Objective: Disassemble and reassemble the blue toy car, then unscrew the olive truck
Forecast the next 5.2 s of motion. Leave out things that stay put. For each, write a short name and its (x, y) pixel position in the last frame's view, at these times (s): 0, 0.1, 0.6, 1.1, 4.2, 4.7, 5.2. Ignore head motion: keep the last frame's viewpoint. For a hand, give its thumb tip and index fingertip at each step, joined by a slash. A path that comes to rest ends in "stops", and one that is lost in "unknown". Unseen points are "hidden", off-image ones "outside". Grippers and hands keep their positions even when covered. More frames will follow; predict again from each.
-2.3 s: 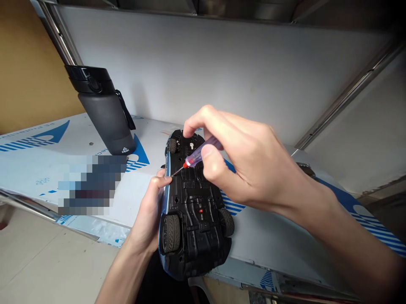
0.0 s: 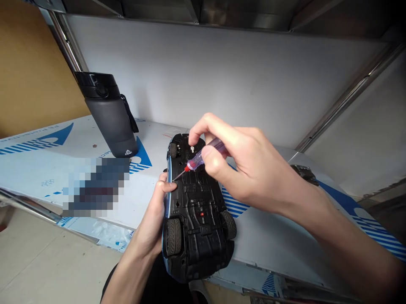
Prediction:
purple-handled screwdriver: (198, 160) (197, 161) (196, 161) (193, 162) (278, 162) (253, 129) (246, 148)
right hand: (202, 151)/(194, 154) (202, 153)/(191, 155) (199, 147)/(192, 154) (199, 147)/(184, 152) (294, 154)/(279, 161) (259, 115)/(253, 130) (257, 141)/(249, 146)

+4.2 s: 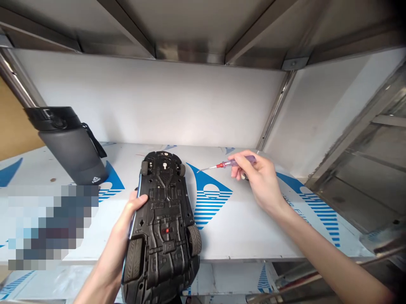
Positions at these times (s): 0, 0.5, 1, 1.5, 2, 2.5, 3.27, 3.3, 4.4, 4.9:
blue toy car: (164, 221) (166, 217) (168, 213) (168, 214) (168, 213) (168, 213) (169, 213) (169, 213) (166, 218) (166, 222)
purple-handled screwdriver: (227, 164) (205, 141) (206, 156) (206, 158) (203, 152) (200, 147) (187, 146) (187, 147) (187, 152) (188, 153)
right hand: (235, 156)/(229, 163) (206, 130)/(205, 142) (213, 149)/(208, 154) (213, 152)/(208, 157) (207, 143)/(206, 153) (203, 140)/(204, 148) (188, 137)/(183, 142) (188, 136)/(184, 141) (189, 139)/(184, 146) (189, 139)/(186, 148)

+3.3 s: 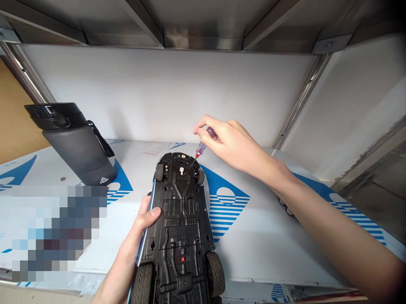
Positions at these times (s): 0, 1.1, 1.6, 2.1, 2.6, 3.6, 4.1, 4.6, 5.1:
blue toy car: (181, 223) (179, 230) (178, 233) (179, 232) (180, 234) (179, 239) (180, 237) (180, 239) (159, 226)
purple-handled screwdriver: (201, 148) (202, 153) (202, 154) (201, 155) (201, 156) (203, 154) (201, 155) (206, 151) (241, 167)
left hand: (164, 203)/(160, 198) (165, 207)/(161, 200) (162, 206)/(160, 197) (164, 207)/(162, 198) (166, 208)/(160, 200) (163, 208)/(162, 194) (163, 206)/(159, 196) (161, 210)/(161, 193) (147, 206)/(155, 200)
right hand: (203, 134)/(198, 141) (205, 138)/(197, 146) (205, 139)/(201, 148) (207, 146)/(199, 149) (202, 140)/(201, 149) (205, 148)/(199, 153) (198, 145)/(203, 155) (208, 140)/(205, 150) (255, 156)/(248, 164)

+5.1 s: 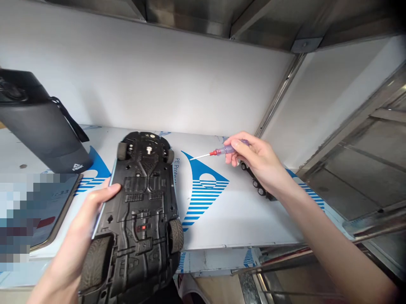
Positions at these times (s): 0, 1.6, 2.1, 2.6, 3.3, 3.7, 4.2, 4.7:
blue toy car: (141, 207) hidden hidden (199, 245) outside outside (185, 268) (188, 252)
purple-handled screwdriver: (221, 151) (232, 150) (225, 159) (224, 162) (219, 198) hidden (186, 159) (197, 142)
right hand: (232, 141)/(226, 148) (242, 143)/(236, 147) (235, 151)/(229, 155) (231, 155)/(227, 159) (212, 188)/(215, 192) unknown

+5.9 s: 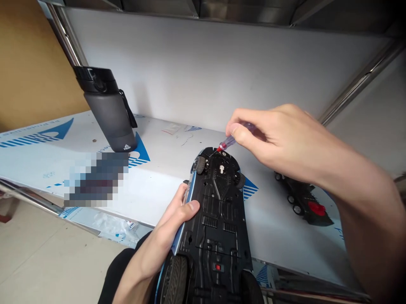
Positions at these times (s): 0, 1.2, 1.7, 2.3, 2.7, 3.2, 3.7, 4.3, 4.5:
purple-handled screwdriver: (228, 142) (226, 145) (231, 140) (230, 140) (230, 138) (230, 141) (232, 138) (230, 139) (232, 134)
left hand: (201, 195)/(201, 194) (200, 197)/(201, 180) (203, 198)/(199, 177) (202, 196)/(199, 176) (202, 198)/(199, 176) (196, 198)/(186, 181) (197, 196)/(189, 181) (198, 197)/(191, 180) (200, 198)/(197, 178)
right hand: (233, 132)/(230, 142) (236, 134)/(227, 142) (232, 128)/(231, 137) (235, 125)/(234, 138) (240, 127)/(231, 131) (233, 123)/(230, 133) (234, 127)/(226, 134) (235, 123)/(231, 137) (231, 132)/(229, 134)

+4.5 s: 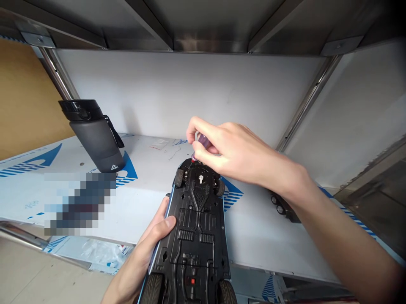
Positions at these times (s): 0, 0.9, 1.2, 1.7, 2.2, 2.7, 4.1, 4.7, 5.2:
blue toy car: (195, 236) (195, 237) (194, 236) (184, 238) (177, 156) (204, 153) (198, 154) stops
purple-handled screwdriver: (199, 149) (202, 145) (206, 139) (240, 130) (278, 202) (285, 234) outside (251, 139) (245, 150)
olive toy truck: (284, 208) (284, 208) (284, 208) (284, 208) (284, 208) (284, 208) (307, 204) (205, 180) (185, 178)
left hand: (178, 210)/(181, 190) (177, 211)/(181, 191) (176, 208)/(180, 192) (166, 208)/(168, 207) (192, 154)/(190, 131) (197, 161)/(219, 153) (300, 180)/(289, 168) (206, 161)/(218, 155) (201, 153)/(208, 161)
right hand: (197, 147)/(197, 149) (199, 134)/(204, 143) (203, 121)/(209, 134) (265, 131)/(242, 131) (307, 213)/(279, 201) (316, 246)/(283, 234) outside (273, 139)/(263, 140) (256, 146)/(250, 148)

